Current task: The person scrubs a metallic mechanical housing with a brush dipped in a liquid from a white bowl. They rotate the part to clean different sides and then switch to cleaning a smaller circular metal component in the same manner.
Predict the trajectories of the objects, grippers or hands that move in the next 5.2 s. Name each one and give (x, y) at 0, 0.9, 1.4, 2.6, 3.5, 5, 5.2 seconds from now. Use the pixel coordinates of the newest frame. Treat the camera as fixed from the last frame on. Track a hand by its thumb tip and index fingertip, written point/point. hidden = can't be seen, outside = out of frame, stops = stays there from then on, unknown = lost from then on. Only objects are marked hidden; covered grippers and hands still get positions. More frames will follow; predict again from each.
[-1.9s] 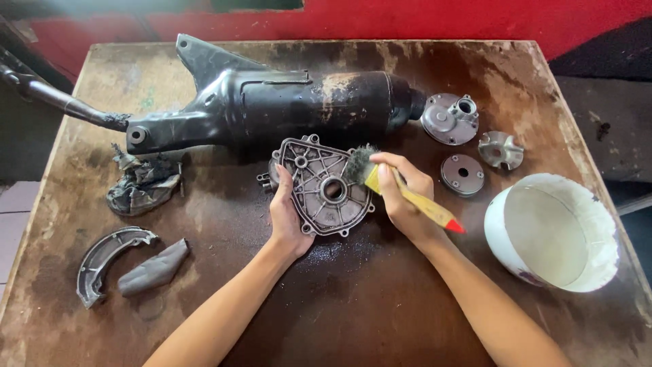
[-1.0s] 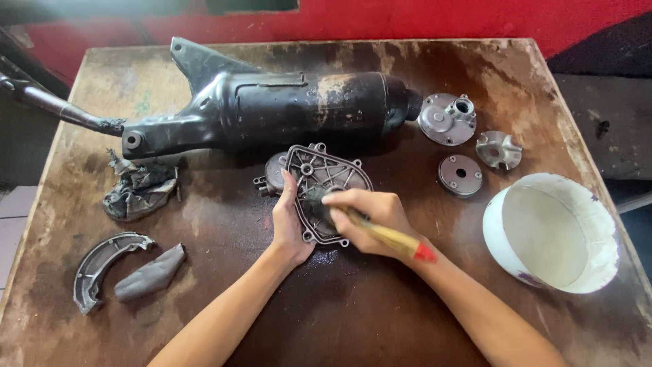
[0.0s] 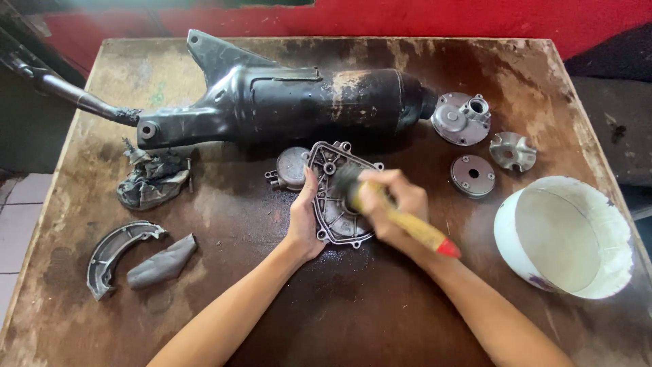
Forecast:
yellow paintbrush with red tip: (395, 214) (382, 214) (397, 219) (422, 221) (422, 212) (419, 209) (424, 199)
left hand: (302, 169)/(327, 167) (307, 170)/(346, 174) (302, 167)/(345, 167) (291, 173)/(313, 166) (286, 171)/(321, 164) stops
right hand: (376, 179)/(374, 168) (343, 202)/(345, 184) (362, 201)/(360, 189) (396, 197)/(386, 190) (390, 205)/(385, 204) (410, 179)/(396, 179) (407, 180)/(396, 178)

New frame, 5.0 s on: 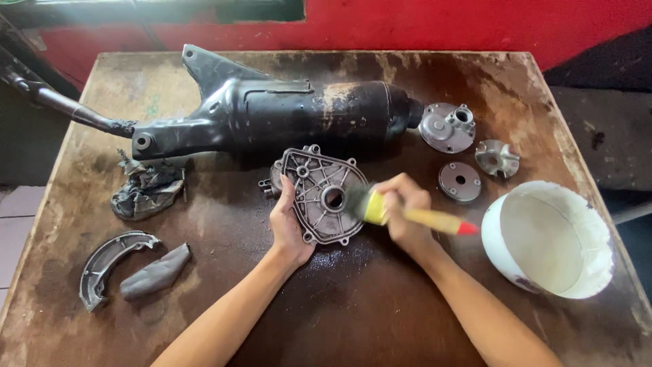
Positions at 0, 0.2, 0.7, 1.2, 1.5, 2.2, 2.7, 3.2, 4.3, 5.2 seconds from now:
yellow paintbrush with red tip: (410, 213) (414, 203) (395, 207) (383, 213) (389, 208) (376, 225) (386, 215) (385, 212) (384, 211) (370, 229)
left hand: (281, 176)/(315, 168) (282, 176)/(318, 169) (286, 175)/(324, 172) (293, 175)/(335, 180) (298, 179)/(313, 174) (296, 176)/(332, 178) (295, 177)/(332, 177) (296, 177)/(334, 176) (295, 176)/(333, 174) (296, 181)/(333, 182)
right hand: (401, 184)/(387, 184) (398, 185)/(387, 183) (368, 193)/(359, 192) (341, 212)/(342, 194) (350, 199)/(347, 199) (350, 199)/(350, 186) (364, 186)/(370, 175) (356, 193)/(359, 180) (350, 197)/(350, 192) (348, 198)/(358, 183)

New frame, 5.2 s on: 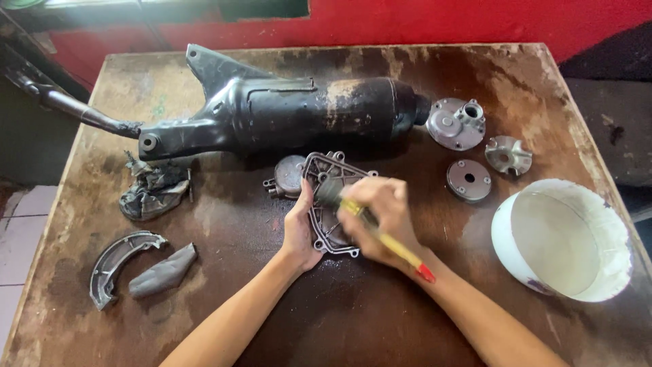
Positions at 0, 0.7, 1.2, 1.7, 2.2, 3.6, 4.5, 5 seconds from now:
ribbed metal gear housing: (336, 203) (336, 203) (341, 204) (332, 198) (323, 194) (329, 200) (112, 346) (144, 348)
yellow paintbrush with red tip: (374, 229) (383, 215) (398, 205) (408, 207) (416, 213) (427, 194) (181, 290) (208, 292)
left hand: (299, 181)/(337, 181) (300, 178)/(339, 177) (303, 178)/(343, 176) (298, 176)/(321, 164) (283, 178)/(312, 164) (291, 180)/(318, 170) (84, 347)/(55, 325) outside/(134, 332)
right hand: (351, 198)/(361, 182) (344, 204)/(345, 190) (358, 198)/(355, 193) (373, 200)/(370, 193) (374, 209)/(368, 203) (404, 186)/(396, 187) (153, 307)/(187, 298) (213, 305)/(222, 289)

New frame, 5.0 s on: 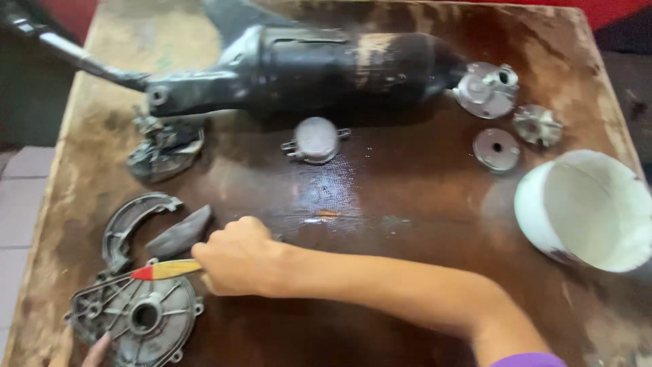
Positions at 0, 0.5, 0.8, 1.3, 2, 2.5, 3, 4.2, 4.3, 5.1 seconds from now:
ribbed metal gear housing: (138, 316) (132, 264) stops
yellow paintbrush with red tip: (204, 264) (518, 80) (492, 84) (515, 72) (579, 127) (602, 174) (449, 142) (404, 174) (410, 161) (416, 159)
round metal cover with offset tube opening: (486, 90) (486, 90) (466, 85) (473, 80) (444, 153) (462, 160) (356, 147) (341, 141) stops
left hand: (141, 335)/(126, 299) (437, 163)/(433, 141) (464, 99)/(444, 88) (472, 100)/(455, 70) (421, 125)/(443, 108) (421, 126)/(460, 124) (322, 118)/(360, 112) (309, 118)/(348, 107) (313, 117)/(351, 107) (303, 125)/(337, 109)
right hand: (209, 277)/(218, 262) (501, 69)/(504, 72) (474, 70)/(485, 84) (484, 58)/(496, 74) (575, 87)/(542, 131) (573, 174)/(591, 169) (406, 132)/(405, 125) (370, 158)/(368, 150) (374, 143)/(374, 136) (386, 133)/(387, 128)

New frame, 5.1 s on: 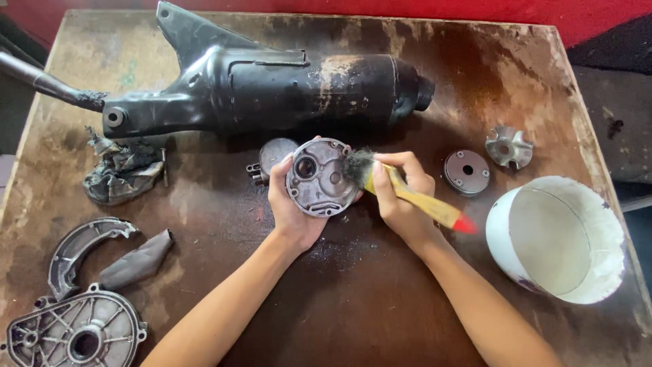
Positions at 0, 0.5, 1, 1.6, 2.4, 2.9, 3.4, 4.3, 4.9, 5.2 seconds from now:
yellow paintbrush with red tip: (407, 194) (400, 193) (387, 206) (381, 227) (384, 222) (375, 223) (367, 234) (401, 197) (379, 232) (382, 226)
round metal cover with offset tube opening: (324, 177) (330, 181) (335, 192) (329, 183) (323, 184) (328, 185) (335, 186) (326, 180) stops
left hand: (289, 159)/(324, 141) (294, 161)/(328, 147) (312, 170)/(342, 146) (298, 163)/(330, 142) (286, 163)/(316, 142) (295, 161)/(326, 140) (307, 164)/(336, 144) (292, 164)/(322, 139) (286, 164)/(314, 136) (293, 164)/(323, 140)
right hand: (376, 166)/(377, 161) (368, 164)/(368, 154) (356, 177)/(359, 163) (344, 210)/(339, 205) (348, 204)/(344, 195) (336, 206)/(332, 191) (328, 211)/(322, 194) (372, 167)/(363, 156) (344, 210)/(336, 197) (340, 208)/(331, 191)

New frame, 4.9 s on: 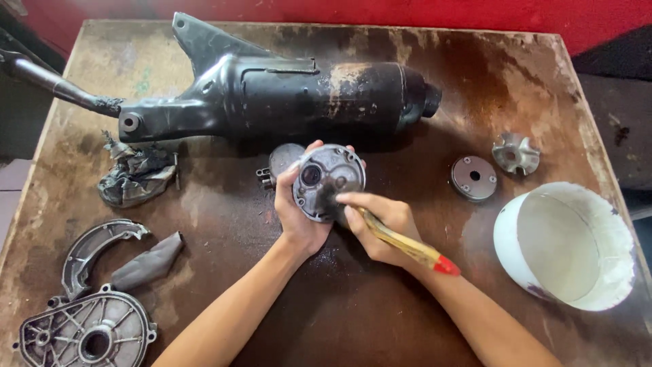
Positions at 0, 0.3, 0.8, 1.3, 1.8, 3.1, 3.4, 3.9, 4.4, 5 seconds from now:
yellow paintbrush with red tip: (385, 232) (388, 226) (376, 238) (384, 229) (384, 234) (389, 219) (396, 206) (392, 220) (382, 225) (399, 200)
round metal cover with offset tube opening: (329, 182) (334, 184) (341, 190) (339, 188) (332, 181) (327, 186) (327, 183) (332, 184) stops
left hand: (293, 165)/(321, 138) (300, 165)/(330, 142) (312, 170)/(340, 149) (314, 165)/(338, 144) (302, 165)/(328, 139) (295, 167)/(324, 143) (295, 167)/(324, 144) (302, 168)/(330, 143) (307, 169)/(334, 146) (308, 167)/(333, 146)
right hand: (350, 211)/(342, 197) (346, 209)/(337, 192) (336, 217)/(331, 199) (341, 209)/(351, 196) (347, 215)/(352, 207) (353, 209)/(353, 200) (363, 188)/(363, 186) (351, 197)/(358, 191) (341, 211)/(335, 207) (367, 169)/(371, 160)

